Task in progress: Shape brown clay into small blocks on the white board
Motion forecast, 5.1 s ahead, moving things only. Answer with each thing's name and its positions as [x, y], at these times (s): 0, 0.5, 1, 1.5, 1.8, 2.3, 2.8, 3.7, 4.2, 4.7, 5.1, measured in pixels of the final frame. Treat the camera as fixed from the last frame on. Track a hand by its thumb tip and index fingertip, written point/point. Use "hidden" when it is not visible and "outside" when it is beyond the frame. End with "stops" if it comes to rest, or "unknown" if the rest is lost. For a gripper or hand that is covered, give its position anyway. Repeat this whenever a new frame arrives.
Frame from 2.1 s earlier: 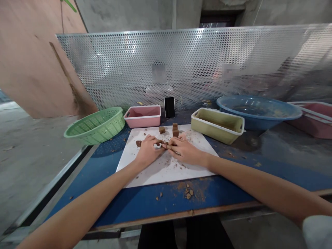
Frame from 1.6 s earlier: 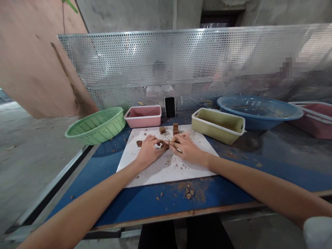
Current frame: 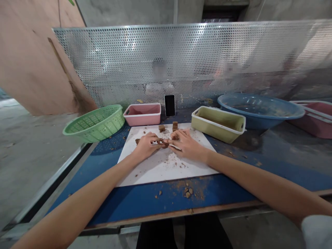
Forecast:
small brown clay piece: hidden hidden hidden hidden hidden [171, 141] [182, 129] hidden hidden hidden hidden
left hand: [164, 144]/[164, 143] [164, 144]/[164, 143] [164, 144]/[164, 143] [166, 144]/[164, 143] [168, 146]/[164, 143] stops
right hand: [170, 147]/[165, 143] [170, 144]/[168, 142] [169, 147]/[166, 145] [169, 146]/[164, 142] [169, 144]/[166, 141] [170, 141]/[172, 145] [178, 129]/[179, 133] [198, 118]/[206, 119] [175, 151]/[166, 148] [174, 153]/[167, 149] [172, 153]/[166, 149]

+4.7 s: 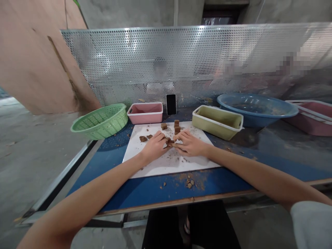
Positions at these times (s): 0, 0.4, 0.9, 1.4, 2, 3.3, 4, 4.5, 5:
right hand: [176, 149]/[170, 145] [175, 148]/[169, 145] [174, 143]/[175, 145] [174, 138]/[175, 141] [173, 140]/[175, 143] [172, 141]/[174, 144] [174, 139]/[170, 136] [172, 142]/[166, 138] [171, 144]/[165, 138]

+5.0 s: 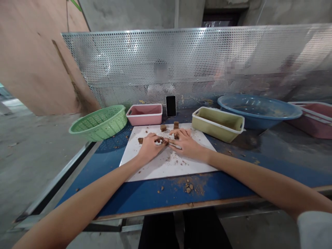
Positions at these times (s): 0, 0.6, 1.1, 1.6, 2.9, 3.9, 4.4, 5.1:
large brown clay lump: [164, 141] [164, 141] [164, 141] [165, 142] [166, 144] [168, 144] [167, 144] [169, 147]
left hand: [167, 141]/[164, 142] [167, 141]/[164, 142] [168, 141]/[165, 142] [169, 144]/[166, 145] [169, 146]/[168, 145] [168, 146]/[167, 145] [169, 146]/[167, 146] [173, 154]/[169, 149]
right hand: [170, 146]/[164, 140] [171, 145]/[165, 139] [173, 142]/[169, 139] [172, 145]/[169, 145] [171, 149]/[166, 147] [173, 152]/[168, 147] [178, 149]/[172, 147] [179, 142]/[174, 142]

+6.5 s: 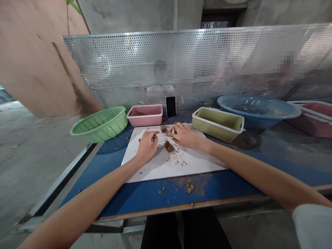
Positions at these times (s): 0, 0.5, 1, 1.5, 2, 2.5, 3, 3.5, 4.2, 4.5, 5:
left hand: [156, 136]/[160, 134] [156, 136]/[160, 134] [175, 155]/[167, 134] [172, 152]/[169, 133] [171, 153]/[170, 133] [162, 136]/[165, 130] [159, 133]/[163, 132] [160, 133]/[164, 132] [163, 138]/[166, 137] [166, 150]/[171, 141] [169, 151]/[168, 143]
right hand: [172, 139]/[166, 136] [169, 141]/[166, 142] [176, 141]/[172, 140] [174, 143]/[173, 143] [174, 144]/[174, 146] [174, 145]/[171, 146] [169, 151]/[171, 140] [169, 151]/[169, 137] [166, 149]/[169, 131] [166, 146]/[169, 130] [166, 144]/[169, 132]

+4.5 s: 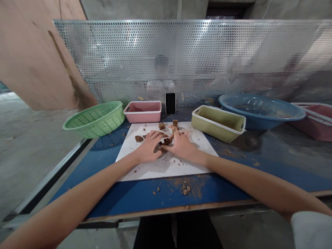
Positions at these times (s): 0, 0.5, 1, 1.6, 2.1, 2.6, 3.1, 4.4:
left hand: [162, 150]/[168, 140] [165, 150]/[165, 142] [166, 144]/[166, 140] stops
right hand: [162, 145]/[167, 128] [163, 143]/[166, 130] [167, 141]/[166, 130] [170, 142]/[170, 147] [168, 139]/[170, 142] [167, 141]/[170, 144] [168, 141]/[170, 144] [169, 140]/[171, 142]

